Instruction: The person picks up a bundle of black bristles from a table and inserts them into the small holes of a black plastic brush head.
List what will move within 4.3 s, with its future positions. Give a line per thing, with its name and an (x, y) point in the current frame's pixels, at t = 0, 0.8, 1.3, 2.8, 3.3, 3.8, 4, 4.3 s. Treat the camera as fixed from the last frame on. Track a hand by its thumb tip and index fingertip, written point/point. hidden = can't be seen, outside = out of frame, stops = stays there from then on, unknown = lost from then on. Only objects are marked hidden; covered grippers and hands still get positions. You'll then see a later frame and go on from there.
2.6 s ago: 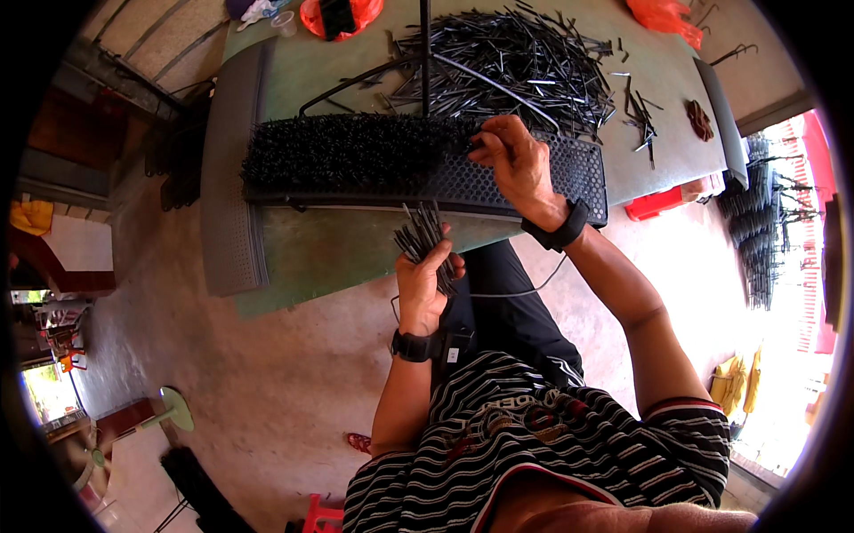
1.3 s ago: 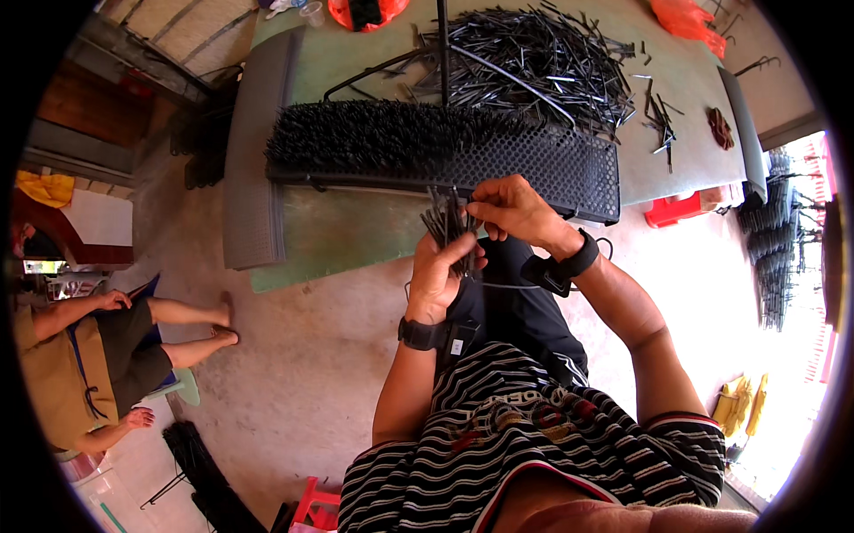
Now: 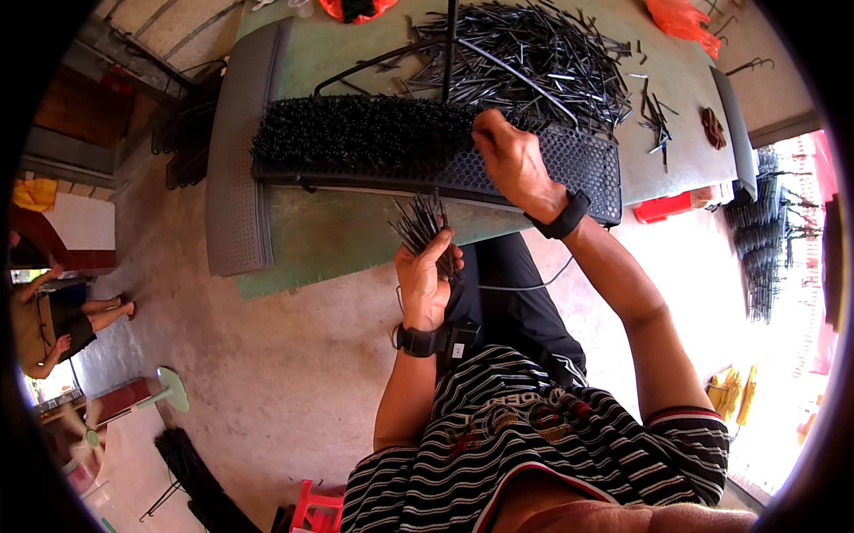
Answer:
bundle of black bristles: (427, 231) (430, 226) (429, 226) (454, 228) (452, 231) (441, 230) stops
left hand: (447, 233)/(441, 223) (452, 227)/(447, 219) (449, 226)/(446, 226) (479, 236)/(479, 235) (474, 241)/(473, 240) (464, 237)/(464, 237) stops
right hand: (480, 135)/(483, 129) (494, 130)/(494, 120) (482, 144)/(480, 139) (463, 201)/(463, 196) (495, 137)/(493, 127) (470, 143)/(471, 132) (464, 142)/(462, 131) (458, 158)/(457, 150)

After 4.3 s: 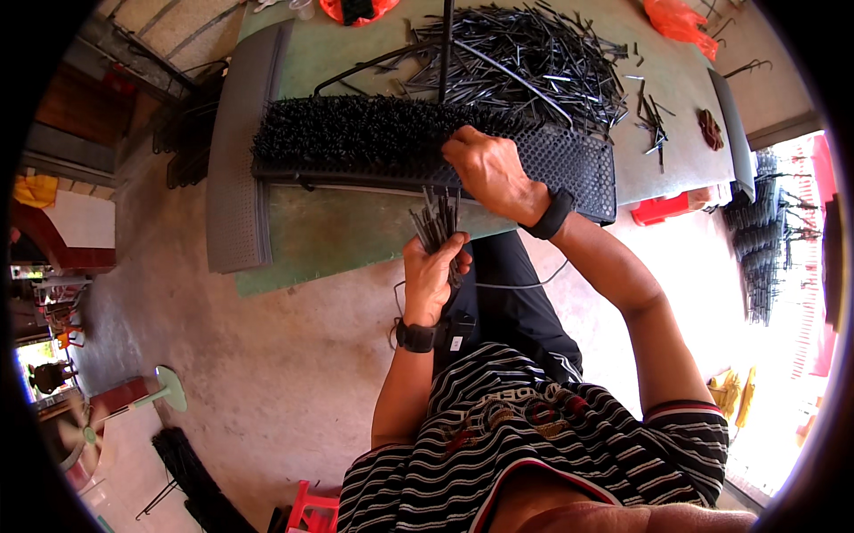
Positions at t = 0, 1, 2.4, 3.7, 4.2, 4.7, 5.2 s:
bundle of black bristles: (439, 227) (450, 229) (445, 222) (414, 231) (430, 221) (441, 215) (453, 212)
single black bristle: hidden hidden hidden hidden hidden (473, 225) (489, 237)
left hand: (461, 235)/(460, 233) (471, 237)/(467, 239) (464, 219)/(471, 220) (428, 229)/(430, 225) (450, 221)/(447, 217) (468, 220)/(462, 211) (483, 221)/(475, 209)
right hand: (454, 156)/(453, 149) (467, 154)/(468, 143) (466, 260)/(476, 255) (457, 159)/(455, 150) (460, 201)/(460, 203) (484, 187)/(480, 197) (490, 206)/(495, 204)

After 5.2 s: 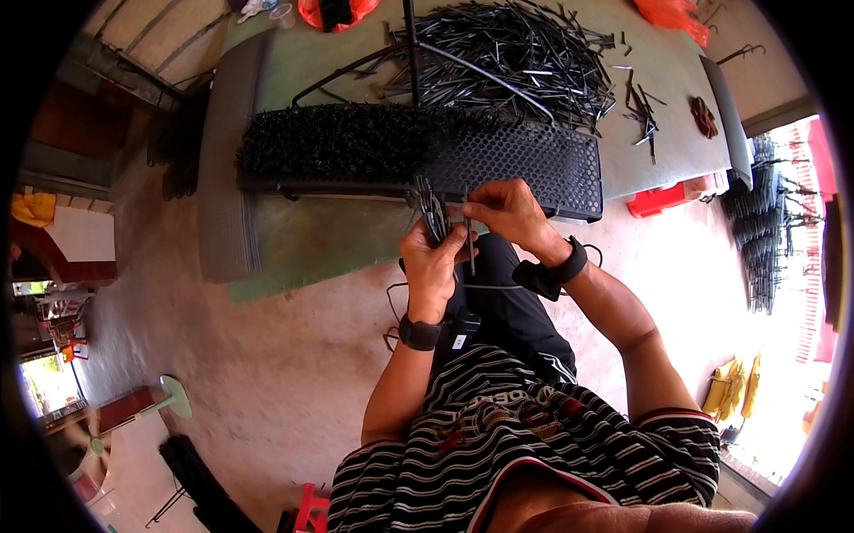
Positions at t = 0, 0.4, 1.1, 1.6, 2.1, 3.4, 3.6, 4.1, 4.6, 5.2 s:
bundle of black bristles: (432, 216) (421, 218) (410, 223) (420, 219) stops
single black bristle: (470, 240) (489, 224) hidden hidden hidden hidden hidden hidden hidden hidden
left hand: (462, 223)/(454, 211) (448, 227)/(441, 214) (432, 226)/(429, 216) (439, 223)/(437, 211) (438, 219)/(440, 212) (432, 222)/(433, 214) (432, 221)/(431, 214) (438, 220)/(438, 212) (434, 223)/(436, 216) (428, 221)/(433, 223)
right hand: (469, 208)/(475, 206) (486, 189)/(488, 180) (466, 138)/(464, 128) (470, 251)/(457, 239) (476, 158)/(479, 142) (467, 137)/(466, 124) (463, 136)/(461, 125) (446, 194)/(450, 185) (461, 142)/(459, 131) (445, 152)/(445, 139)

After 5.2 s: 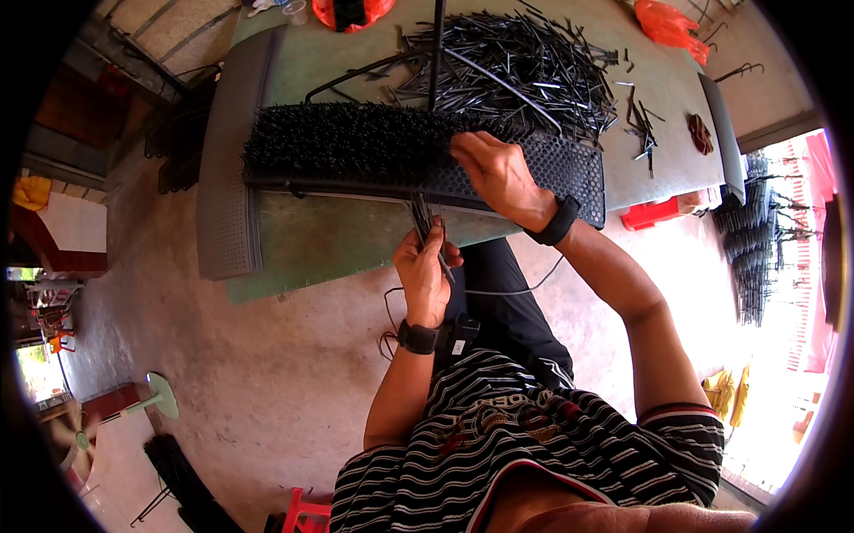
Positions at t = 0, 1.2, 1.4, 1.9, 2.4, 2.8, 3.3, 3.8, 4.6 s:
bundle of black bristles: (426, 225) (429, 224) (433, 225) (428, 225) (429, 225) (450, 228) (432, 230) (435, 227) (454, 210)
left hand: (437, 224)/(442, 226) (436, 224)/(439, 222) (444, 224)/(447, 220) (440, 227)/(444, 221) (439, 222)/(440, 218) (455, 225)/(461, 213) (442, 229)/(443, 226) (445, 227)/(445, 219) (460, 215)/(464, 211)
right hand: (458, 157)/(459, 144) (455, 168)/(461, 162) (458, 193)/(459, 189) (454, 159)/(465, 150) (470, 258)/(455, 245) (487, 219)/(485, 201) (451, 164)/(451, 152) (451, 196)/(460, 186) (504, 123)/(506, 115)

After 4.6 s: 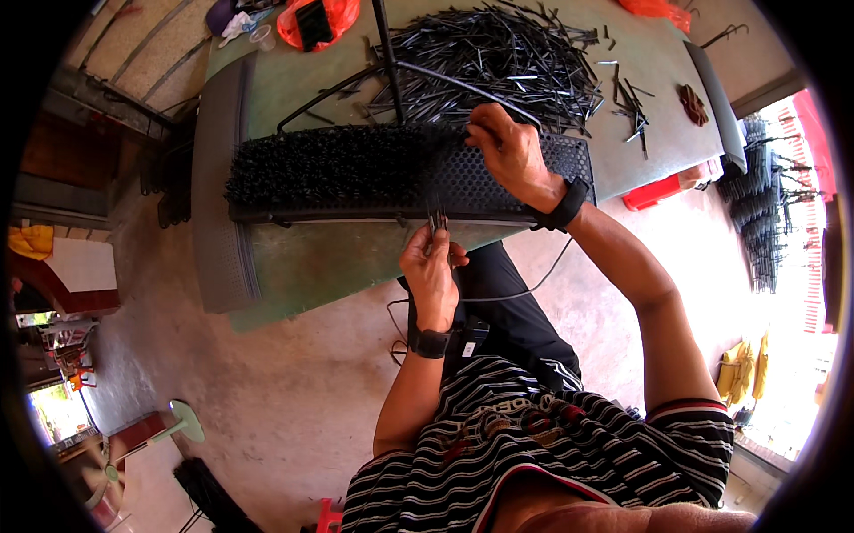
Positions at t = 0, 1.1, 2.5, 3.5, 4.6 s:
bundle of black bristles: (436, 224) (450, 223) (503, 215) hidden (528, 190)
left hand: (443, 228)/(448, 223) (455, 228)/(459, 219) (496, 219)/(497, 216) unknown
right hand: (476, 128)/(476, 119) (490, 147)/(490, 134) (509, 198)/(509, 202) (521, 129)/(519, 117) (539, 165)/(535, 158)

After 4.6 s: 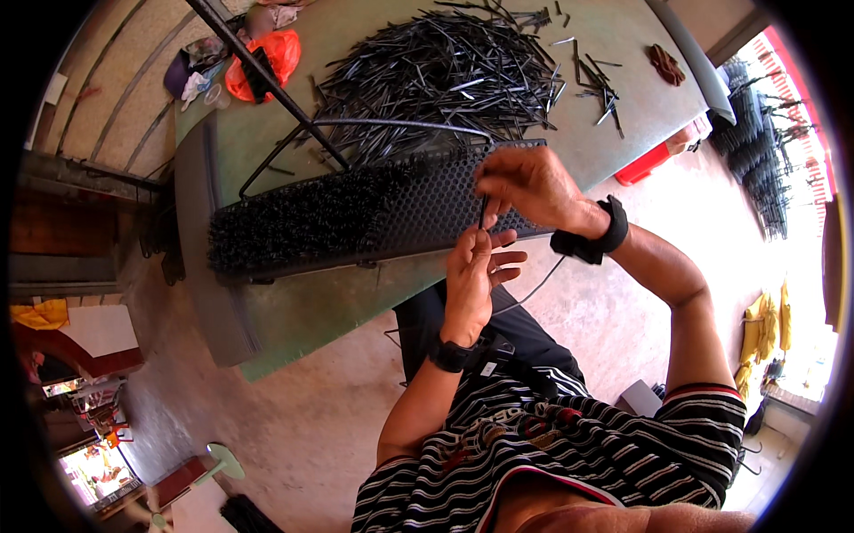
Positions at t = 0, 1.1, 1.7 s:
left hand: (486, 231)/(498, 225) (529, 247)/(527, 222) (501, 259)/(508, 202)
right hand: (485, 188)/(481, 180) (519, 129)/(515, 115) (513, 46)/(539, 25)

